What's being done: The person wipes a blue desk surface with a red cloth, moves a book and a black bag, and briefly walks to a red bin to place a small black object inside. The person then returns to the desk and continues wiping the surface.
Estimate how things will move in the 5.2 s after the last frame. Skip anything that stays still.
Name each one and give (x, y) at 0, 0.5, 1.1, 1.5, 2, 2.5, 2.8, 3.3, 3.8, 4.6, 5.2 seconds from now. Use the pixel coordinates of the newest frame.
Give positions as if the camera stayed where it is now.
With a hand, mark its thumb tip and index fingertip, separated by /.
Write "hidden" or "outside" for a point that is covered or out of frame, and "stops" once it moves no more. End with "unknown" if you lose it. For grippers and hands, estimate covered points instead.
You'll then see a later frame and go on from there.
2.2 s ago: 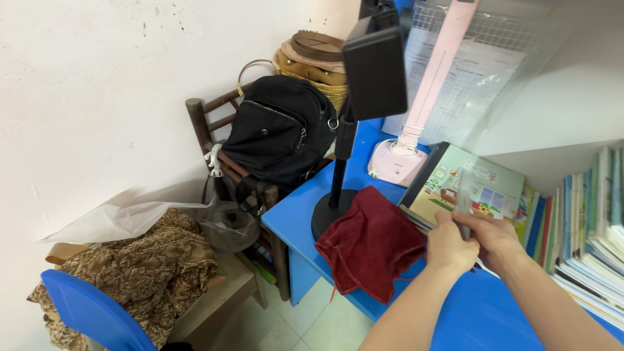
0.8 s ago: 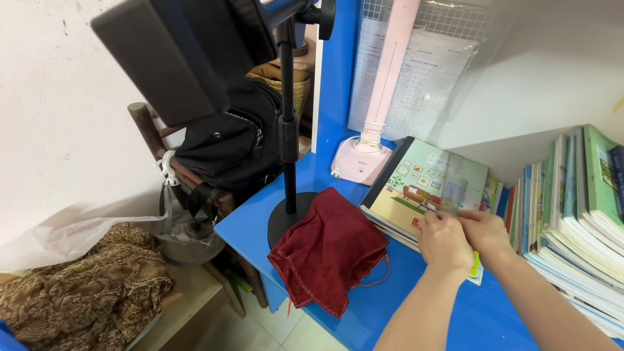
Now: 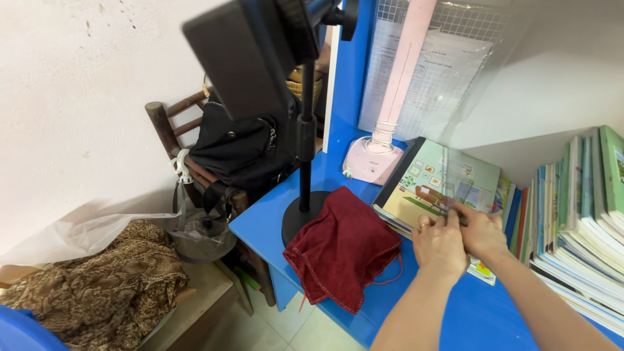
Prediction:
dark red cloth: (341, 249) (341, 249) (351, 250) (350, 249) (353, 244) (352, 226) (343, 219) (343, 213) (342, 213) (344, 198) (339, 211)
clear plastic sleeve with pen: (458, 185) (452, 198) (452, 198) (452, 198) (452, 198) hidden hidden hidden hidden hidden hidden
left hand: (458, 240)/(454, 211) (429, 231)/(414, 196) (352, 233)/(347, 199) (321, 234)/(311, 206) (328, 215)/(323, 205) (325, 197)/(326, 190) (324, 192)/(326, 183) (325, 187)/(327, 176) (314, 206)/(304, 184) (314, 206)/(303, 184) (310, 203)/(302, 185)
right hand: (452, 219)/(453, 205) (420, 208)/(425, 186) (349, 222)/(355, 192) (328, 231)/(341, 197) (341, 212)/(352, 189) (353, 195)/(350, 178) (342, 188)/(353, 173) (333, 196)/(339, 175) (343, 197)/(342, 178) (341, 183)/(348, 164) (339, 196)/(339, 176)

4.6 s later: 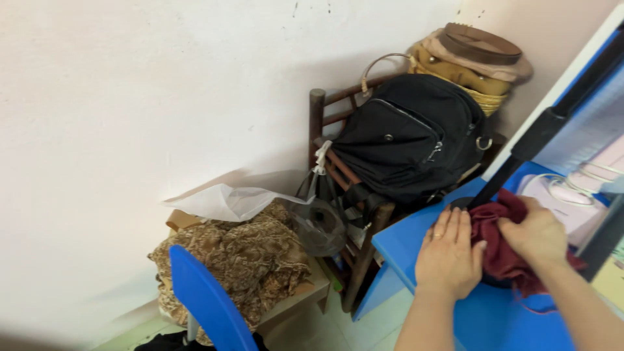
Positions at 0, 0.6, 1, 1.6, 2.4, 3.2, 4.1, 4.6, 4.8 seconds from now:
dark red cloth: (509, 242) (506, 257) (508, 251) (507, 259) (508, 267) (511, 258) (508, 252) (507, 248) (507, 268)
right hand: (502, 220)/(513, 199) (501, 236)/(503, 211) (503, 231)/(499, 204) (504, 239)/(499, 211) (487, 237)/(484, 212) (511, 237)/(513, 210) (520, 231)/(506, 203) (505, 215)/(508, 203) (494, 241)/(503, 219)

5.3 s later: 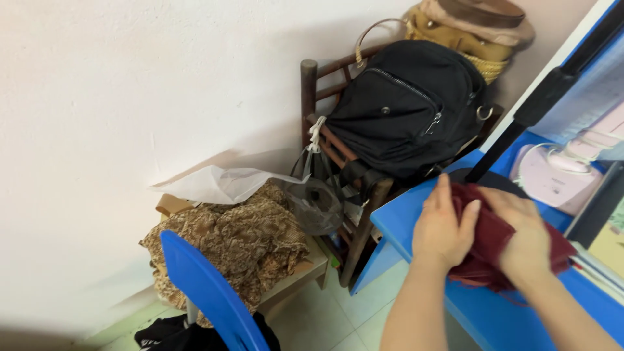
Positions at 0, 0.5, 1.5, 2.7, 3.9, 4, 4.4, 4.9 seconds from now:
dark red cloth: (497, 239) (476, 234) (535, 294) outside outside outside outside outside
left hand: (474, 203)/(443, 175) (449, 197)/(431, 177) (490, 282)/(496, 236) outside outside outside outside outside
right hand: (484, 213)/(478, 191) (437, 212)/(427, 200) (504, 266)/(537, 243) outside outside outside outside outside

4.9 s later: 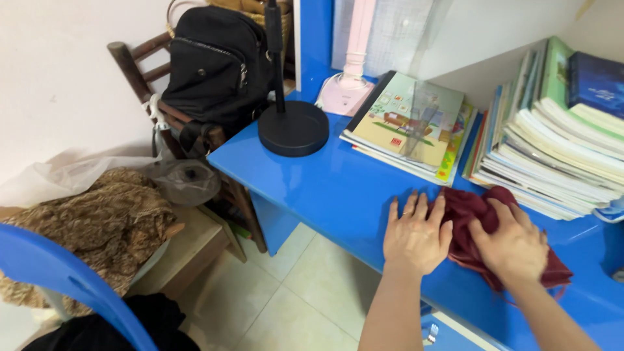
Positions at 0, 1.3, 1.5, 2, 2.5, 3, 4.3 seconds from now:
dark red cloth: (495, 239) (523, 254) (497, 240) (489, 236) (490, 241) (493, 246) (489, 255)
right hand: (473, 221)/(490, 199) (510, 235)/(528, 213) (471, 220)/(493, 204) (460, 218)/(483, 198) (460, 219)/(481, 207) (468, 226)/(486, 213) (459, 230)/(470, 215)

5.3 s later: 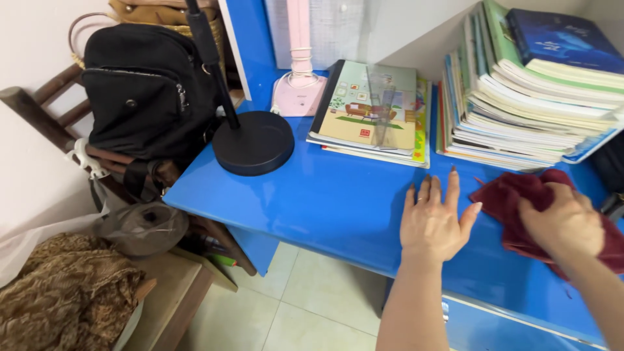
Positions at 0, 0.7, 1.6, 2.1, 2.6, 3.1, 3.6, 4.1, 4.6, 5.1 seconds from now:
dark red cloth: (544, 219) (524, 233) outside outside outside outside (527, 259) (496, 229) (497, 205) (497, 221)
left hand: (476, 205)/(453, 171) (475, 202)/(453, 170) (620, 268)/(575, 231) outside outside outside (497, 251)/(493, 224) (488, 220)/(495, 198) (481, 194)/(488, 168) (481, 205)/(487, 183)
right hand: (519, 197)/(549, 185) (482, 214)/(501, 197) (612, 269)/(605, 245) outside outside (622, 275)/outside (492, 239)/(537, 222) (493, 217)/(500, 192) (489, 193)/(502, 171) (491, 206)/(503, 185)

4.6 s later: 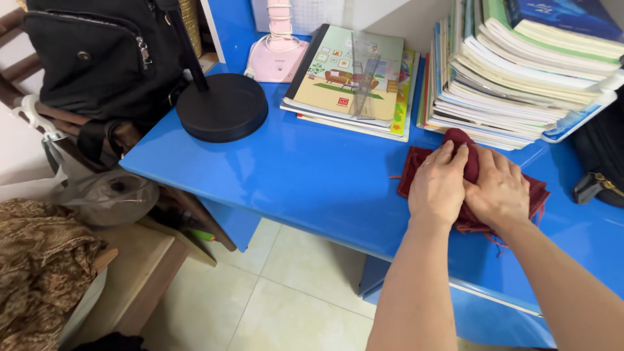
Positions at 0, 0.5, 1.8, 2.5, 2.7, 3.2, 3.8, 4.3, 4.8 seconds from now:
dark red cloth: (468, 185) (466, 202) (476, 194) (479, 214) (496, 235) outside outside outside (534, 267)
left hand: (453, 173)/(462, 146) (451, 185)/(460, 162) (489, 170)/(471, 149) (497, 196)/(477, 169) (519, 221)/(495, 188) outside outside outside (548, 250)/(528, 217)
right hand: (460, 172)/(476, 150) (460, 186)/(475, 165) (498, 173)/(492, 164) (510, 196)/(498, 183) (532, 217)/(518, 203) outside outside outside (556, 250)/(560, 230)

